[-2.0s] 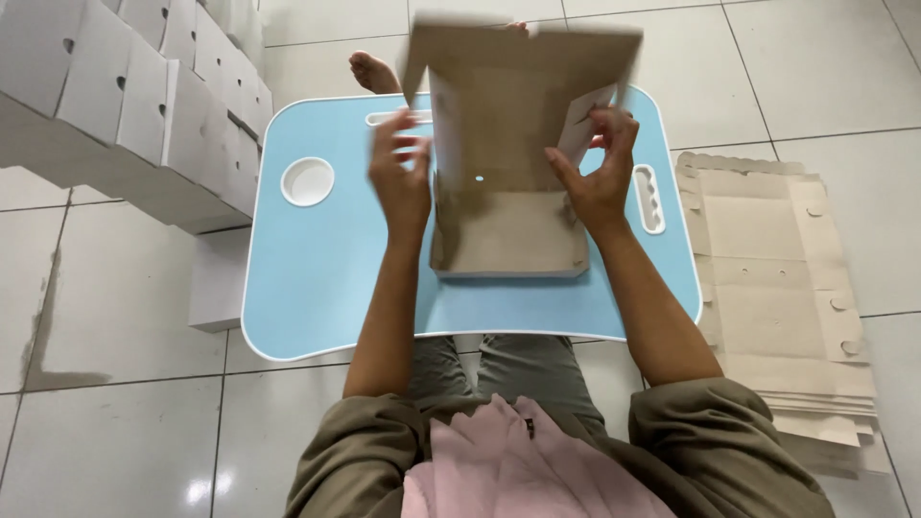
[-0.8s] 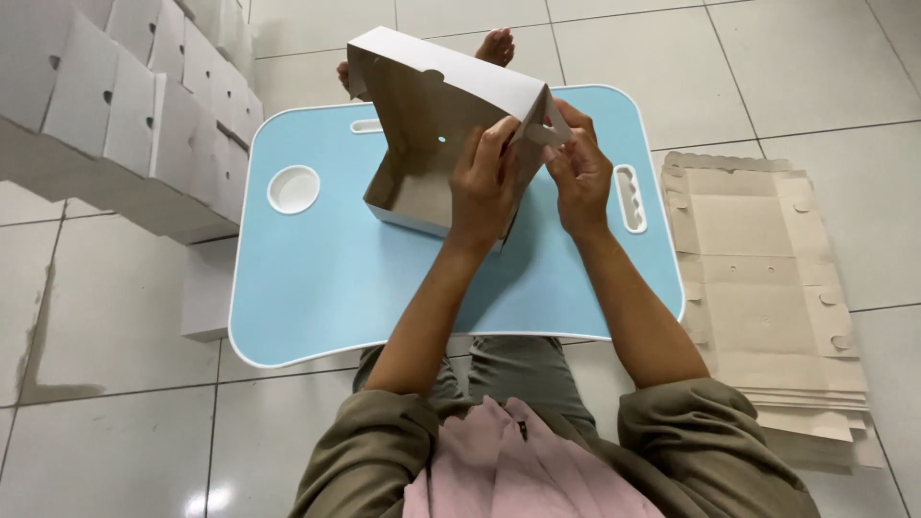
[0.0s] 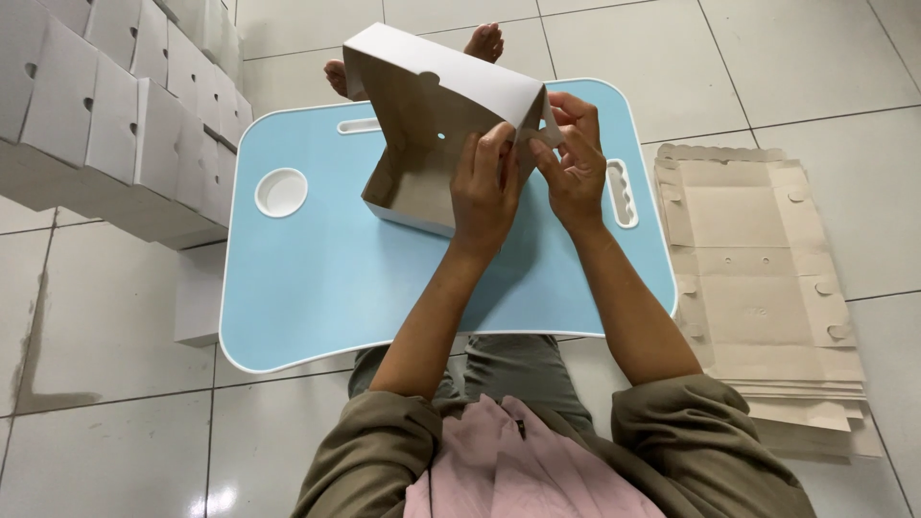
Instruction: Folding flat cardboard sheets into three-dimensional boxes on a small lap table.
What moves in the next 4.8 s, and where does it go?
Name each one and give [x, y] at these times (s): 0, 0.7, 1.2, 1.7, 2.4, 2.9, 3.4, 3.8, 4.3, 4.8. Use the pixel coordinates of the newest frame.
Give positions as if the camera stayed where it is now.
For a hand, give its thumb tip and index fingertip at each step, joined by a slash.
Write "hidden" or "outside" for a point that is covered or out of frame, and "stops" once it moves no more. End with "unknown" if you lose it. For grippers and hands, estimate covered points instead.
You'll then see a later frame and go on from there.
white cardboard box with hinged lid: [442, 137] [434, 137] [441, 151] [482, 169] [450, 171] [439, 179] [454, 167] [450, 170] [459, 173] [471, 185]
left hand: [512, 148]/[509, 126] [514, 149]/[505, 129] [521, 167]/[526, 132] [408, 169]/[346, 146] [434, 183]/[367, 145] [421, 178]/[395, 162] [382, 176]/[377, 171] [382, 181]/[376, 168] [386, 183]/[382, 170] [389, 195]/[375, 180]
right hand: [530, 143]/[533, 147] [529, 150]/[538, 143] [522, 144]/[535, 136] [575, 123]/[580, 126] [374, 241]/[415, 185] [414, 122]/[418, 130] [395, 168]/[401, 160] [393, 174]/[399, 179] [405, 182]/[411, 181] [410, 177]/[405, 168]

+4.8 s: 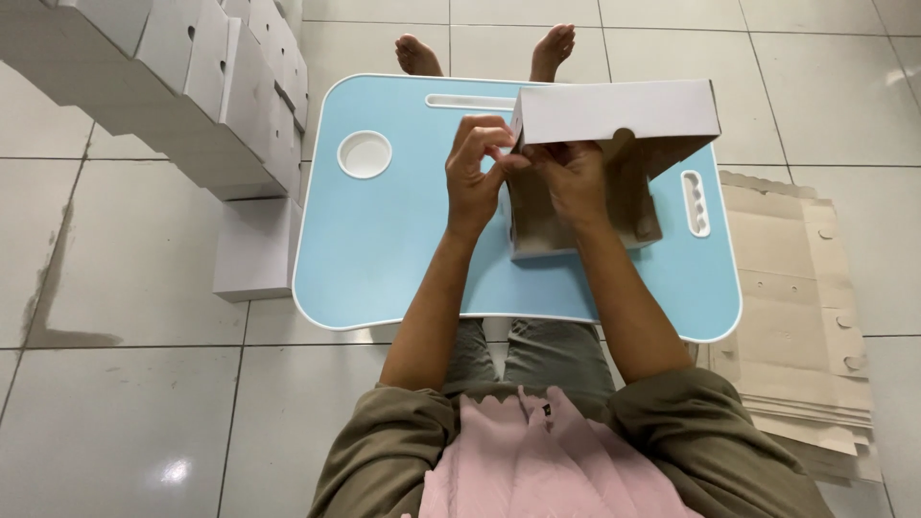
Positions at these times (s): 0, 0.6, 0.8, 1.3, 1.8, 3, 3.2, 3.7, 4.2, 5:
white cardboard box with hinged lid: [604, 161] [590, 161] [584, 164] [577, 168] [555, 207] [547, 203] [523, 190] [258, 215] [180, 266] [221, 228]
left hand: [535, 157]/[519, 142] [523, 142]/[498, 97] [507, 146]/[504, 120] [485, 152]/[498, 128] [458, 178]/[482, 153] [493, 213]/[469, 175] [474, 206]/[444, 174] [264, 258]/[194, 248] [200, 306]/[156, 315] [229, 253]/[192, 273]
right hand: [532, 148]/[531, 138] [690, 192]/[712, 164] [631, 195]/[649, 154] [638, 171]/[637, 171] [603, 192]/[600, 160] [603, 221]/[607, 185] [581, 202]/[588, 181] [344, 196]/[334, 173] [242, 232]/[224, 221] [270, 239]/[261, 225]

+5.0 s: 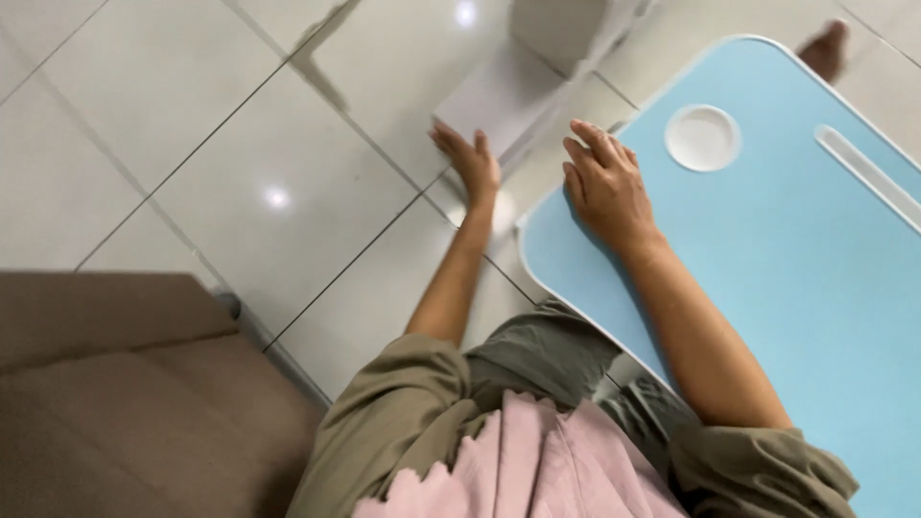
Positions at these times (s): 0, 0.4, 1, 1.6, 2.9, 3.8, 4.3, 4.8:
white cardboard box with hinged lid: [501, 104] [506, 131] stops
flat die-cut cardboard sheet: outside outside outside outside outside [881, 337] [865, 336] [846, 329]
left hand: [483, 129]/[442, 123] [639, 208]/[663, 164] [889, 395]/outside [902, 427]/outside [811, 226]/[823, 181] [658, 367]/[673, 350] [707, 423]/[745, 396] [657, 407]/[712, 367]
right hand: [567, 161]/[567, 140] [719, 210]/[747, 176] outside [860, 465]/[892, 477] [843, 317]/[842, 276] [811, 480]/[812, 461] [767, 430]/[786, 412] [708, 455]/[791, 436]

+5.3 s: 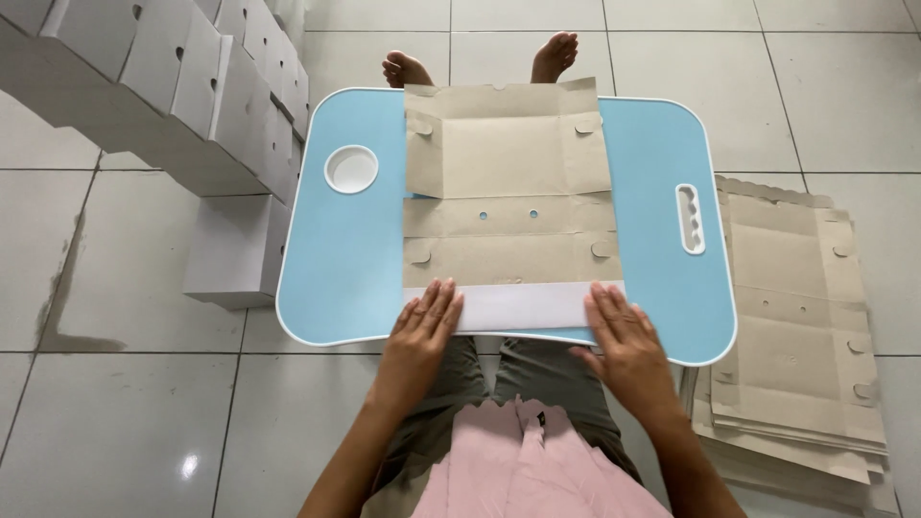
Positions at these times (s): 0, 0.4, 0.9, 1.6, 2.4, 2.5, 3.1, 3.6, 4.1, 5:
flat die-cut cardboard sheet: [509, 213] [510, 234] [510, 198] [505, 196] [506, 209] [505, 208] [513, 199] [510, 199] stops
left hand: [451, 328]/[466, 298] [440, 334]/[440, 311] [427, 208]/[399, 162] [524, 247]/[521, 207] [521, 246]/[519, 208] [514, 238]/[510, 202] [471, 189]/[459, 152] [470, 186]/[457, 149] [554, 177]/[536, 144] [449, 170]/[439, 138]
right hand: [575, 350]/[584, 301] [630, 334]/[626, 319] [608, 181]/[618, 159] [524, 149]/[518, 124] [508, 156]/[522, 159] [508, 163]/[517, 166] [466, 170]/[472, 154] [543, 163]/[562, 137] [561, 161]/[575, 133] [512, 170]/[525, 139]

